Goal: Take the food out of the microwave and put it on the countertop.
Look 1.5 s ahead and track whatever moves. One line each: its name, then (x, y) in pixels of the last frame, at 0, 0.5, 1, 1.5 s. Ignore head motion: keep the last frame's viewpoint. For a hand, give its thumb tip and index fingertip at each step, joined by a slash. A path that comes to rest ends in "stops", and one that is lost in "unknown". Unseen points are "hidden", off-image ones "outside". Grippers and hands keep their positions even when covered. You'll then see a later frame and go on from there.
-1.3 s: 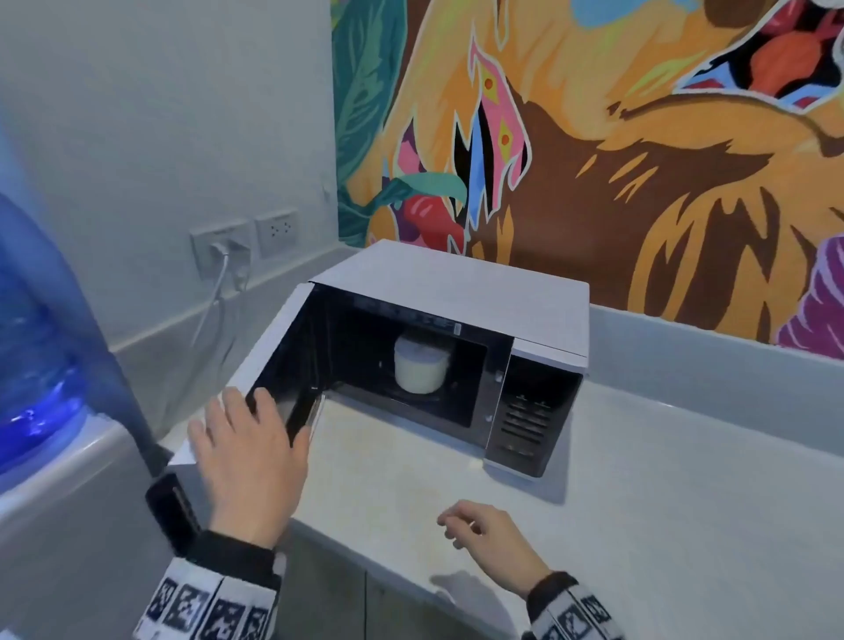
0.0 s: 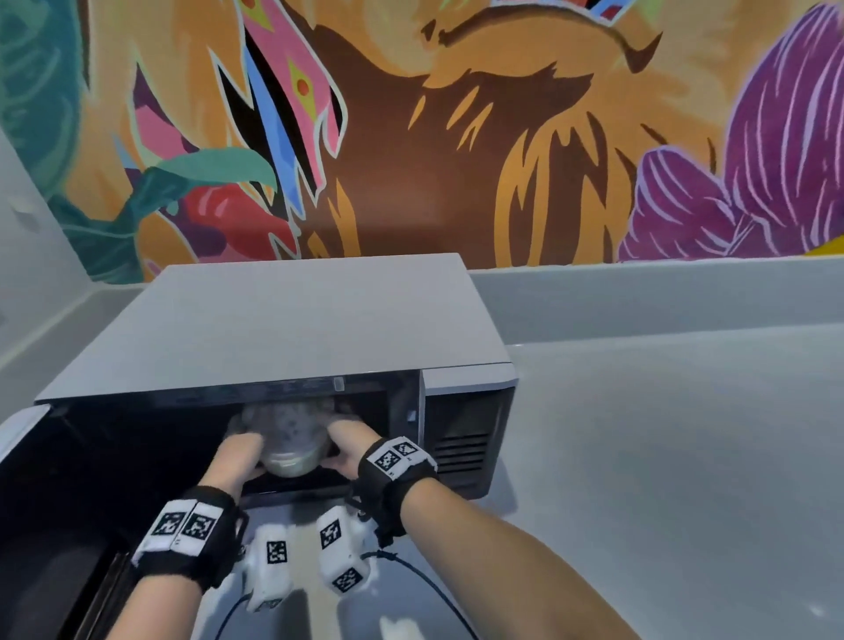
round translucent food container: (291, 437) (465, 594) (706, 562) (692, 549)
left hand: (258, 439)/(263, 431) (458, 605)/(433, 576) (691, 580)/(662, 558) (678, 563)/(635, 542)
right hand: (319, 435)/(308, 429) (474, 573)/(465, 563) (719, 550)/(702, 556) (711, 541)/(696, 549)

